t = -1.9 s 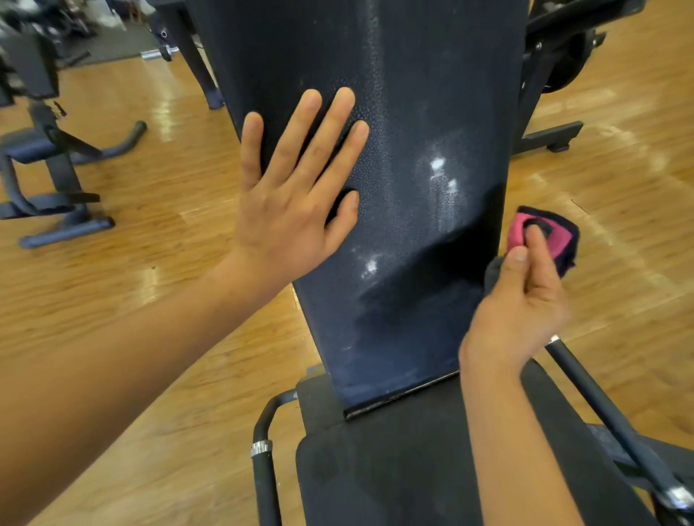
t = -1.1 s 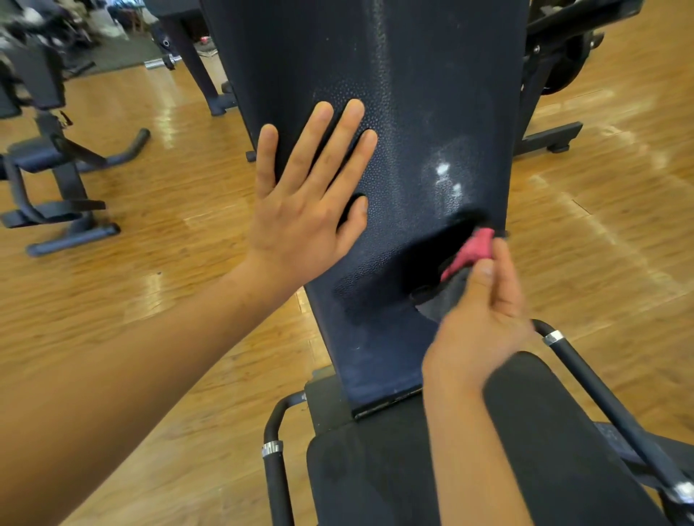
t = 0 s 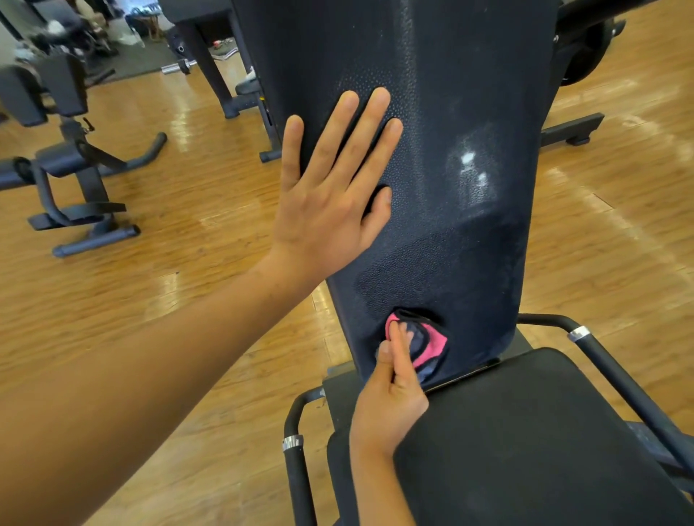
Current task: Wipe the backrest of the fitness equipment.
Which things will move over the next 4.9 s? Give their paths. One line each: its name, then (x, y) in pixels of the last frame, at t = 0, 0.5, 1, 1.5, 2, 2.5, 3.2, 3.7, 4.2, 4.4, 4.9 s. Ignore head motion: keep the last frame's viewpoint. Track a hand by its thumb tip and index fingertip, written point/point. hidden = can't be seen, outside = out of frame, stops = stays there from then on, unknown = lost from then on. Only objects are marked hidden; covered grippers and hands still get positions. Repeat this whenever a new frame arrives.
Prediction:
pink and gray cleaning cloth: (419, 343) (465, 316) (395, 353) (480, 230) (530, 213) (441, 232) (488, 197) (451, 224) (450, 236) (449, 234) (544, 137)
left hand: (376, 177)/(380, 118) (376, 178)/(380, 118) (376, 178)/(380, 118) (377, 178)/(381, 117) (377, 178)/(382, 116) (377, 179)/(382, 116) (376, 177)/(382, 115) (356, 66)/outside (362, 43)/outside stops
right hand: (385, 348)/(395, 326) (471, 324)/(483, 305) (428, 340)/(441, 318) (452, 241)/(459, 218) (549, 202)/(564, 176) (400, 250)/(405, 220) (440, 215)/(447, 183) (420, 241)/(428, 209) (399, 260)/(426, 224) (422, 255)/(424, 224) (530, 149)/(544, 118)

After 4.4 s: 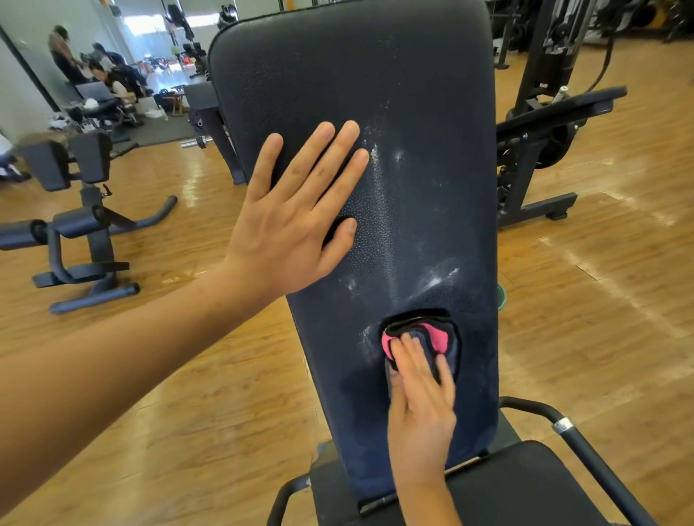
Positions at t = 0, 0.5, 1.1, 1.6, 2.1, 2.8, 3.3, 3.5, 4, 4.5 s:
pink and gray cleaning cloth: (422, 347) (494, 275) (386, 347) (463, 291) (406, 325) (383, 337) (479, 302) (444, 299) (369, 380) (473, 306)
right hand: (398, 365)/(400, 336) (483, 284)/(493, 260) (369, 365)/(366, 339) (424, 301)/(438, 272) (411, 344)/(414, 315) (352, 362)/(357, 331) (483, 298)/(491, 271) (397, 312)/(407, 287) (381, 379)/(386, 356) (435, 314)/(442, 292)

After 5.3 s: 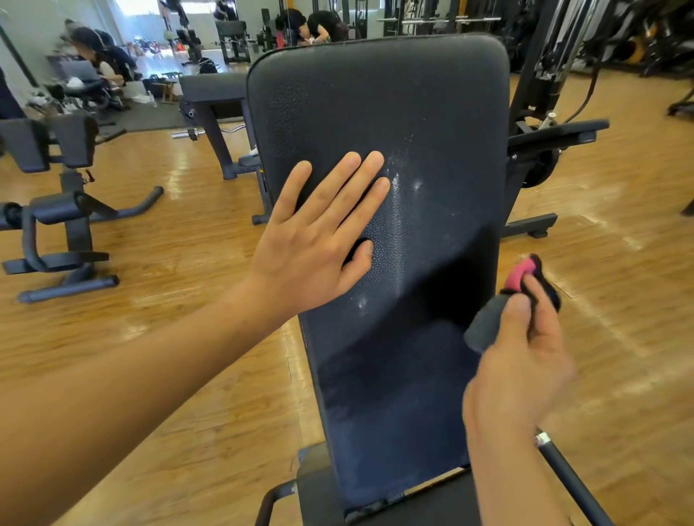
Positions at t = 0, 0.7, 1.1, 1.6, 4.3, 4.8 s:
pink and gray cleaning cloth: (510, 300) (472, 269) (414, 292) (408, 309) hidden (456, 262)
left hand: (362, 229)/(374, 170) (362, 229)/(372, 170) (362, 230)/(373, 171) (360, 232)/(374, 171) (401, 160)/(423, 100) (399, 160)/(423, 99)
right hand: (516, 297)/(522, 270) (428, 281)/(440, 253) (397, 304)/(406, 274) (356, 323)/(369, 288) unknown

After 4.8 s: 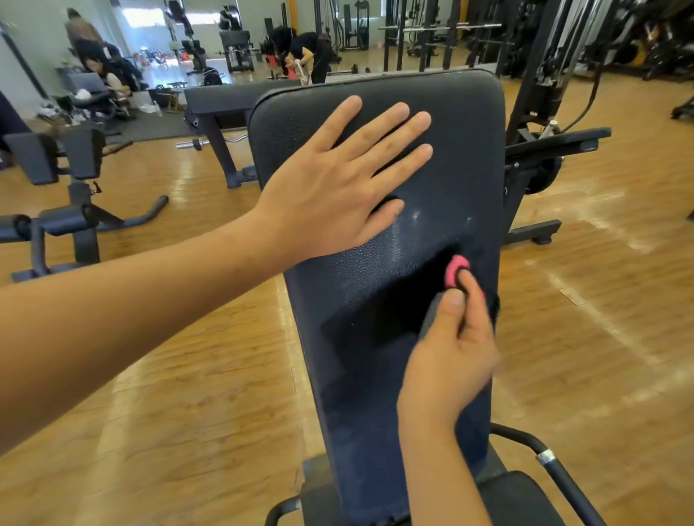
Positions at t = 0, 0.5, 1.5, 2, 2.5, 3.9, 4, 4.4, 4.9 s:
pink and gray cleaning cloth: (455, 291) (379, 319) (384, 333) (462, 276) (492, 237) (477, 243) (481, 198) (395, 264) (472, 199)
left hand: (398, 193)/(421, 133) (397, 191)/(419, 132) (397, 190)/(419, 132) (396, 191)/(419, 133) (396, 190)/(421, 131) (375, 137)/(402, 72) stops
right hand: (453, 296)/(462, 270) (371, 333)/(382, 303) (401, 328)/(410, 306) (415, 282)/(426, 253) (496, 229)/(505, 202) (511, 215)/(520, 186) (482, 194)/(492, 166) (354, 285)/(361, 247) (438, 205)/(447, 176)

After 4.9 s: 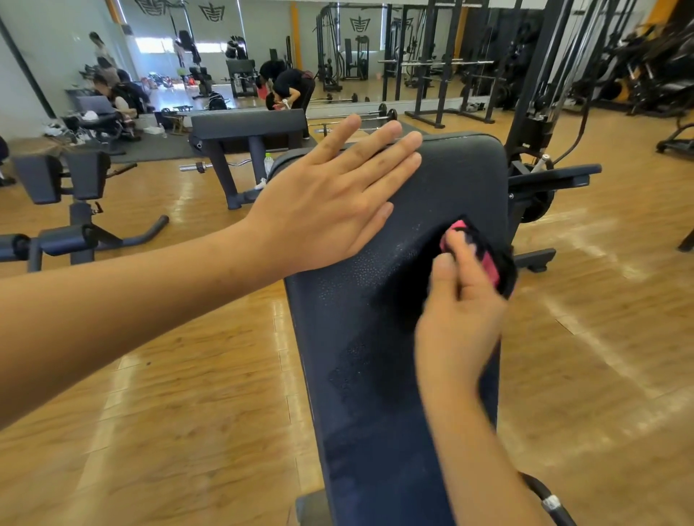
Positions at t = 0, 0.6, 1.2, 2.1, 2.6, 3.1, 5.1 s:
pink and gray cleaning cloth: (479, 257) (460, 294) (423, 265) (444, 243) (467, 180) (442, 201) (341, 216)
left hand: (388, 194)/(411, 139) (389, 195)/(409, 140) (386, 193)/(409, 141) (382, 192)/(408, 143) (373, 195)/(403, 148) (372, 389)/(403, 342) unknown
right hand: (446, 261)/(454, 233) (522, 256)/(522, 228) (403, 274)/(401, 239) (470, 226)/(472, 195) (429, 184)/(433, 152) (453, 169)/(454, 140) (303, 229)/(298, 191)

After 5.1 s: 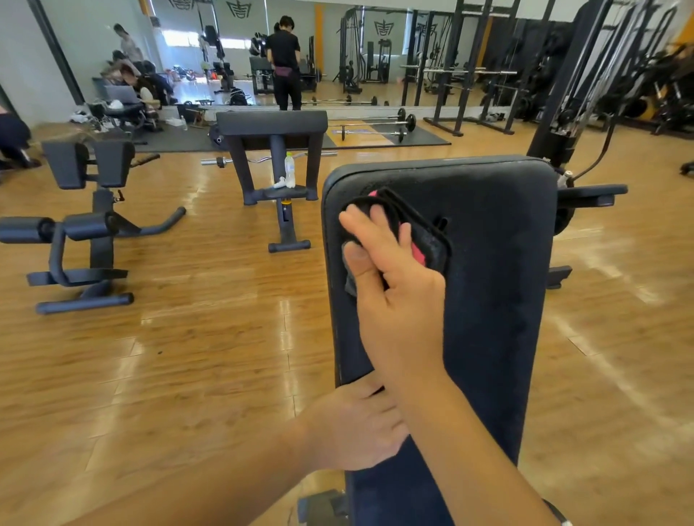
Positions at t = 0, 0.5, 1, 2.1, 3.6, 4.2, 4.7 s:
pink and gray cleaning cloth: (399, 236) (426, 250) (417, 264) (433, 287) (400, 336) (385, 313) (392, 331)
right hand: (361, 246)/(358, 209) (453, 206)/(451, 171) (399, 265)/(388, 232) (475, 233)/(471, 201) (403, 334)/(372, 314) (390, 307)/(376, 279) (402, 314)/(392, 284)

